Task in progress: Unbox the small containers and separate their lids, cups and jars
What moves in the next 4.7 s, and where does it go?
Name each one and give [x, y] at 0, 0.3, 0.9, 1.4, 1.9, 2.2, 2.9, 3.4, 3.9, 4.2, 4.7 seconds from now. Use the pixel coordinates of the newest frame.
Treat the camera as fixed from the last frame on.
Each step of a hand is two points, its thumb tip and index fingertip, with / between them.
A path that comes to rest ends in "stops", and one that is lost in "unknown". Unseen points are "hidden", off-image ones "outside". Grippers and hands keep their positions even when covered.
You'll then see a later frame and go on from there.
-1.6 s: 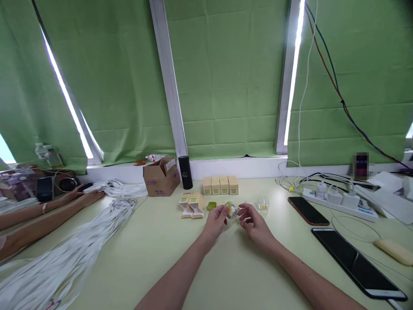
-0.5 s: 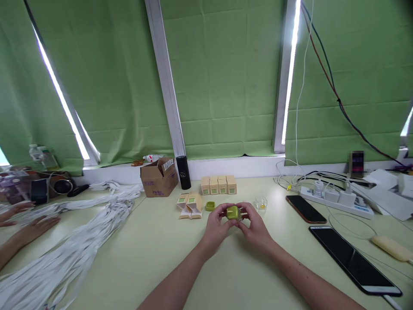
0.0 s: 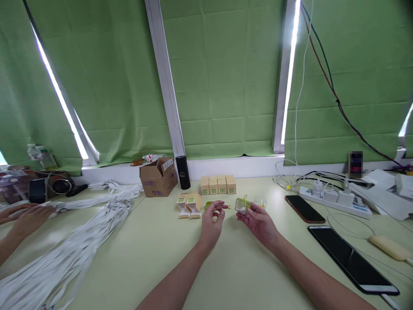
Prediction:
green plastic lid: [241, 205] [237, 212] [233, 213] [226, 210] [218, 208] [218, 208] [219, 208] [219, 207] [219, 207] [220, 207] [225, 215]
clear square jar: [241, 208] [242, 215] [238, 216] [237, 213] [238, 208] [260, 190] [268, 202] [265, 202] [266, 203] stops
small white inner cup: hidden hidden hidden [232, 211] [223, 207] [223, 207] [224, 208] [224, 207] [224, 207] [225, 207] [230, 216]
left hand: [226, 210]/[224, 204] [228, 212]/[228, 205] [229, 212]/[230, 214] [222, 206]/[223, 209] [215, 202]/[213, 207] [215, 202]/[214, 207] [216, 201]/[214, 206] [216, 202]/[215, 207] [216, 201]/[214, 207] [218, 203]/[215, 208] [225, 213]/[221, 214]
right hand: [248, 209]/[242, 204] [238, 219]/[239, 205] [235, 223]/[235, 209] [235, 222]/[236, 209] [241, 215]/[240, 201] [261, 195]/[263, 184] [274, 210]/[269, 195] [264, 206]/[267, 193] [268, 207]/[267, 193] [267, 203]/[266, 187] [238, 222]/[226, 210]

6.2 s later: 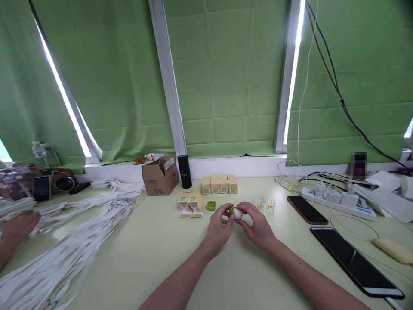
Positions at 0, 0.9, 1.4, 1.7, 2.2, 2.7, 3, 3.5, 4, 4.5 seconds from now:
right hand: [239, 218]/[236, 211] [240, 218]/[234, 210] [241, 218]/[234, 210] [241, 216]/[233, 210] [238, 212]/[243, 205] [238, 214]/[238, 207] [240, 219]/[234, 210] [240, 216]/[233, 209] [241, 216]/[232, 211] [242, 217]/[237, 209]

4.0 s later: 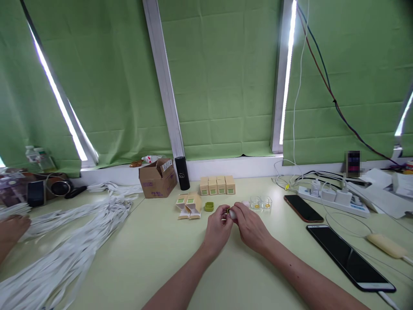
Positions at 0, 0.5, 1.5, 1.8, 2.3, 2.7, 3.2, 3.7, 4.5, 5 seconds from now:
green plastic lid: [229, 211] [231, 213] [231, 209] [231, 209] [230, 210] [220, 205] stops
small white inner cup: [233, 214] [236, 214] [236, 209] [237, 209] [236, 210] [252, 199] [248, 201] [246, 204] [236, 199] [236, 205]
left hand: [230, 217]/[232, 210] [233, 221]/[233, 208] [233, 214]/[230, 208] [234, 214]/[229, 207] [233, 216]/[229, 207] [224, 208]/[221, 205] stops
right hand: [238, 217]/[230, 212] [239, 217]/[234, 210] [236, 210]/[233, 208] [237, 210]/[233, 207] [235, 214]/[233, 206] [250, 199]/[250, 197] [252, 198]/[246, 197] [244, 210]/[247, 195] [240, 202]/[232, 198] [242, 208]/[234, 204]

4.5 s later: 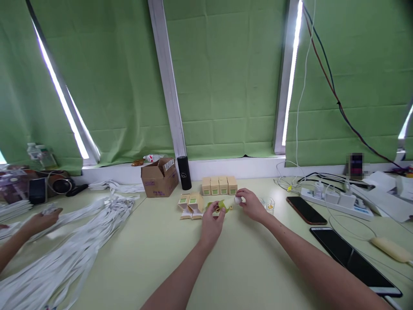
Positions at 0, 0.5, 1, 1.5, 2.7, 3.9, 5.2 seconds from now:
green plastic lid: [222, 207] [222, 207] [222, 206] [224, 206] [236, 213] stops
left hand: [224, 207]/[221, 203] [225, 208]/[222, 203] [226, 208]/[221, 203] [228, 211]/[220, 203] [235, 213]/[233, 209] [230, 215]/[232, 214] [232, 216]/[230, 206]
right hand: [243, 203]/[235, 199] [245, 209]/[237, 204] [245, 210]/[237, 202] [244, 207]/[238, 197] [236, 219]/[238, 207] [238, 222]/[235, 208] [239, 224]/[230, 209]

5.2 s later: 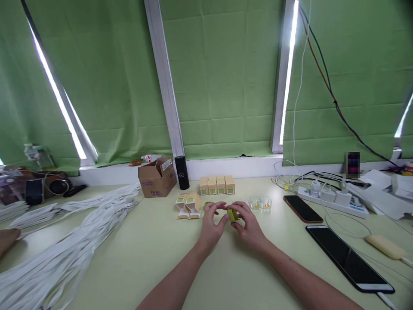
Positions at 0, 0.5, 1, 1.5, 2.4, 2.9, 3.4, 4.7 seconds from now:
green plastic lid: [232, 214] [230, 211] [230, 213] [232, 215] [233, 214] [232, 213] [231, 213] [223, 207]
left hand: [228, 215]/[227, 205] [230, 215]/[228, 204] [231, 220]/[229, 209] [233, 222]/[233, 210] [234, 221]/[233, 209] [232, 219]/[231, 209] [231, 219]/[230, 208] [222, 212]/[220, 203]
right hand: [235, 223]/[227, 208] [236, 218]/[232, 205] [237, 216]/[230, 212] [239, 215]/[230, 216] [239, 213]/[236, 220] [239, 213]/[235, 219] stops

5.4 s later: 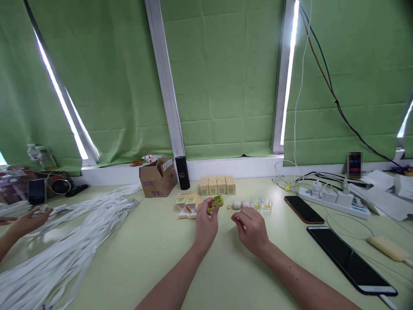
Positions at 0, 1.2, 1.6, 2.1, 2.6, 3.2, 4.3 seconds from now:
green plastic lid: [217, 202] [209, 199] [211, 197] [219, 199] [218, 204] hidden [217, 204]
left hand: [217, 205]/[215, 201] [208, 203]/[210, 204] [210, 203]/[212, 202] [218, 203]/[221, 205] [217, 206]/[219, 210] [223, 210]/[227, 212] [213, 222]/[216, 221]
right hand: [237, 216]/[234, 222] [229, 207]/[226, 209] [235, 220]/[231, 222] [234, 227]/[232, 230] stops

